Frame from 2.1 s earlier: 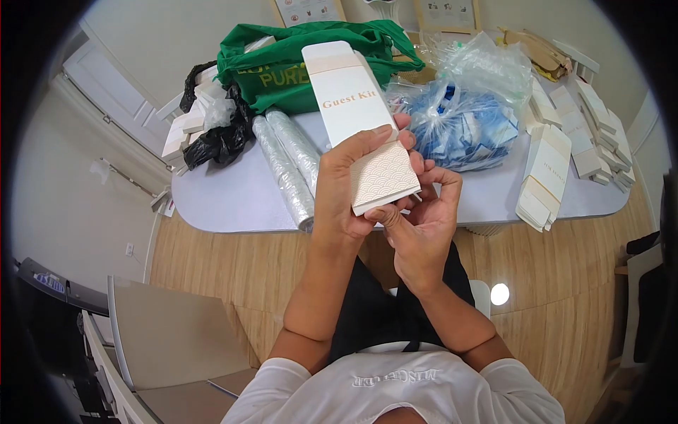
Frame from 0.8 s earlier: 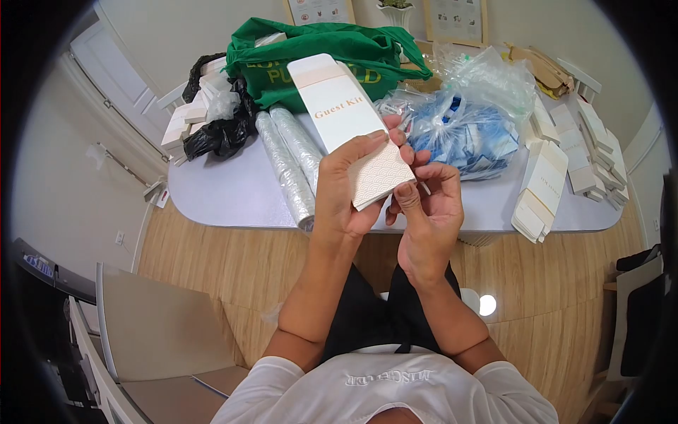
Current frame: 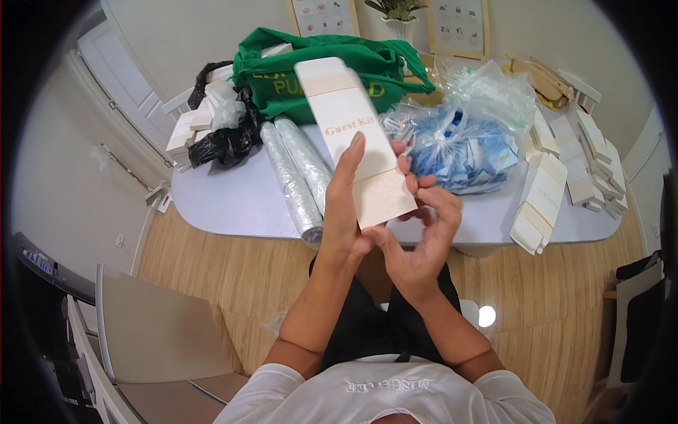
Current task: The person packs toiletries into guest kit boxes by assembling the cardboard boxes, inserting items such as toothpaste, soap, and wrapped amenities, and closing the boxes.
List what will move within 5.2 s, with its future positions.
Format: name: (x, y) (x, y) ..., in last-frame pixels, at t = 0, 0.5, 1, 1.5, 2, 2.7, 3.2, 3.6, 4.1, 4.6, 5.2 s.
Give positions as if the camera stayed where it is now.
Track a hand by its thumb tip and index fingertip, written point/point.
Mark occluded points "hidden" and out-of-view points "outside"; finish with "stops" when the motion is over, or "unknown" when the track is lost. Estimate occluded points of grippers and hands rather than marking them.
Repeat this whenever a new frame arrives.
white Guest Kit cardboard box: (358, 145) (332, 161) (347, 171) (345, 193) (347, 189) (333, 183) (405, 271) (405, 283) (394, 225) (389, 234) (392, 241)
blue and white shampoo sachet: hidden hidden hidden hidden hidden hidden hidden hidden (445, 91) (363, 188) (374, 219)
left hand: (355, 133)/(396, 144) (349, 156)/(370, 124) (380, 168)/(379, 150) (354, 154)/(357, 140) (327, 125)/(332, 122) (351, 176)/(362, 162) (424, 263)/(430, 238) (417, 274)/(426, 241) (411, 250)/(413, 231) (414, 253)/(417, 233) (406, 265)/(408, 249)
right hand: (369, 228)/(420, 191) (399, 229)/(393, 202) (380, 235)/(380, 210) (388, 242)/(391, 212) (385, 245)/(393, 196) (439, 155)/(432, 146) (458, 139)/(454, 130) (462, 107)/(456, 92) (487, 55)/(466, 37) (405, 171)/(394, 170) (405, 225)/(386, 212)

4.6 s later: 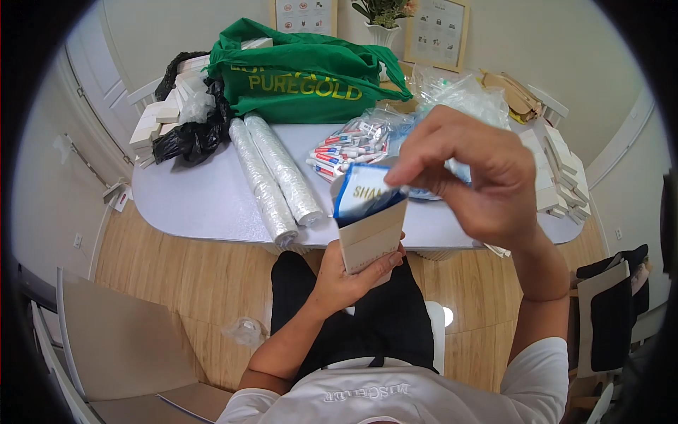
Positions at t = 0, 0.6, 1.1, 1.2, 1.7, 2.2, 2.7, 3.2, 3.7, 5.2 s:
white Guest Kit cardboard box: (371, 238) (370, 246) (373, 223) (375, 227) (382, 278) (384, 257) (380, 233) (366, 236) (179, 179) (175, 155)
blue and white shampoo sachet: (369, 193) (365, 224) hidden hidden hidden hidden hidden hidden hidden hidden
small toothpaste tube: hidden hidden hidden hidden hidden (407, 80) (369, 202) (361, 207) hidden hidden
left hand: (396, 258)/(399, 238) (385, 269)/(385, 253) (383, 251)/(390, 236) (384, 252)/(389, 237) (386, 278)/(395, 249) (385, 269)/(389, 240) (389, 255)/(387, 232) (387, 255)/(387, 235) (200, 192)/(216, 176) (180, 141)/(186, 141)
right hand: (411, 179)/(405, 177) (395, 230)/(380, 218) (394, 110)/(386, 110) (388, 120)/(376, 119) (380, 116)/(379, 111) (424, 70)/(417, 66) (383, 195)/(387, 175) (384, 202)/(369, 188) (219, 107)/(214, 90) (267, 164)/(270, 135)

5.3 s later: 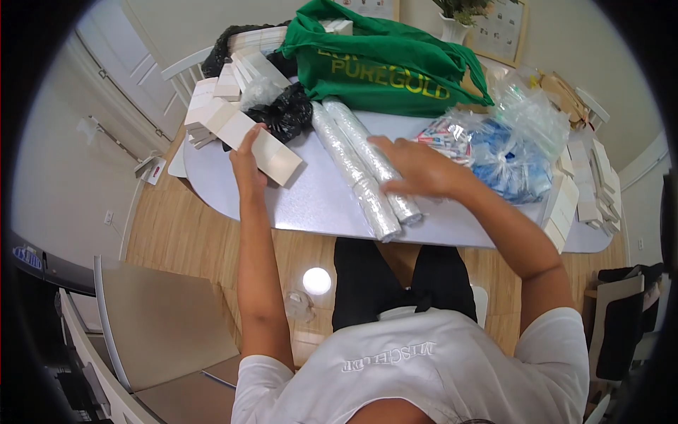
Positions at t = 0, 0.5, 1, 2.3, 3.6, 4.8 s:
white Guest Kit cardboard box: (252, 143) (250, 142) (254, 142) (415, 136) (410, 146) (308, 183)
plastic-wrapped roll of round soaps: (373, 160) (372, 159) (373, 158) (374, 135) (369, 134) (385, 143)
left hand: (256, 128)/(262, 126) (254, 128)/(260, 125) (260, 128)/(265, 124) (415, 167)/(414, 120) (419, 177)/(410, 128) (312, 159)/(269, 148)
right hand: (385, 185)/(374, 138) (409, 224)/(413, 199) (421, 215)/(420, 199) (443, 149)/(440, 146) (426, 181)/(437, 169) (442, 186)/(444, 176)

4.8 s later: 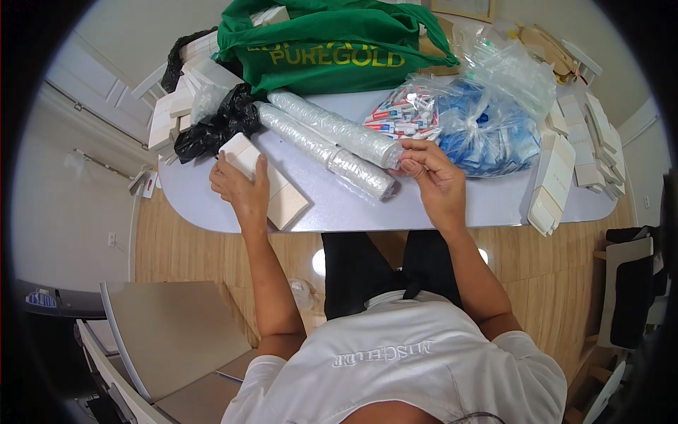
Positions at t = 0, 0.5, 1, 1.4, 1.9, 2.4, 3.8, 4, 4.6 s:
plastic-wrapped roll of round soaps: (335, 127) (330, 124) (329, 118) (337, 124) (338, 123) (334, 124) (322, 128) (320, 127) (312, 129)
left hand: (264, 159)/(221, 157) (380, 170)/(367, 151) (357, 143)/(355, 141) (362, 159)/(364, 117) (364, 155)/(372, 124) (359, 140)/(360, 135) (355, 168)/(360, 133) (352, 169)/(357, 133) (355, 168)/(355, 139)
right hand: (396, 167)/(398, 155) (391, 151)/(392, 136) (380, 137)/(379, 123) (398, 149)/(397, 133) (383, 159)/(389, 130) (382, 159)/(388, 134) (368, 138)/(375, 129) (364, 141)/(370, 137) (361, 159)/(368, 139)

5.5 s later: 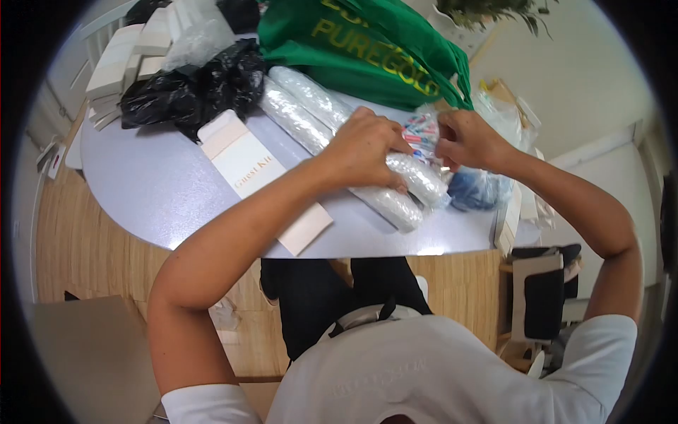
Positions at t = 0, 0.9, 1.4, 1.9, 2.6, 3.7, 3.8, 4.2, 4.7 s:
white Guest Kit cardboard box: (262, 182) (262, 182) (262, 182) (262, 182) (262, 182) (434, 280) (430, 279) (451, 253) (479, 278)
plastic-wrapped roll of round soaps: (358, 134) (372, 135) (372, 137) (386, 139) (380, 135) stops
small round wrapped soap: hidden hidden hidden (446, 191) (431, 184) (530, 284) (524, 288) hidden hidden
left hand: (398, 191)/(404, 155) (402, 184)/(407, 147) (401, 183)/(410, 153) (418, 198)/(433, 157) (379, 169)/(372, 132) (435, 244)/(462, 253) (433, 242)/(456, 254) (440, 257)/(417, 244) (504, 300)/(486, 236)
right hand: (443, 145)/(449, 146) (435, 184)/(424, 161) (439, 186)/(426, 159) (439, 190)/(438, 165) (429, 195)/(437, 178) (524, 285)/(552, 272) (518, 285)/(548, 277) (505, 282)/(528, 237) (508, 256)/(520, 256)

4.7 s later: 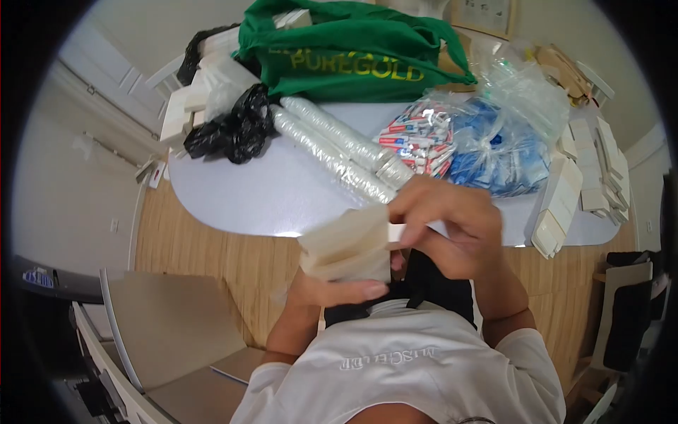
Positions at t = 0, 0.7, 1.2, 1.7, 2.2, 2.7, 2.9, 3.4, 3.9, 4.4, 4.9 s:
white Guest Kit cardboard box: (345, 252) (346, 289) (362, 259) (353, 246) (366, 245) (349, 262) (345, 256) (329, 205) (349, 213) (372, 260) (372, 265)
toothbrush in clear wrapper: hidden hidden hidden (507, 64) (525, 131) (487, 286) (401, 306) (420, 188) (363, 153) hidden hidden
left hand: (377, 285)/(387, 214) (377, 262)/(368, 242) (399, 240)/(392, 220) (388, 235)/(378, 209) (344, 336)/(374, 196) (307, 343)/(360, 213) (303, 331)/(357, 205) (366, 251)/(333, 175) (325, 142)/(379, 193) (320, 187)/(385, 209) (332, 207)/(394, 212)
right hand: (395, 236)/(407, 236) (406, 282)/(410, 258) (508, 48)/(501, 42) (506, 52)/(509, 47) unknown

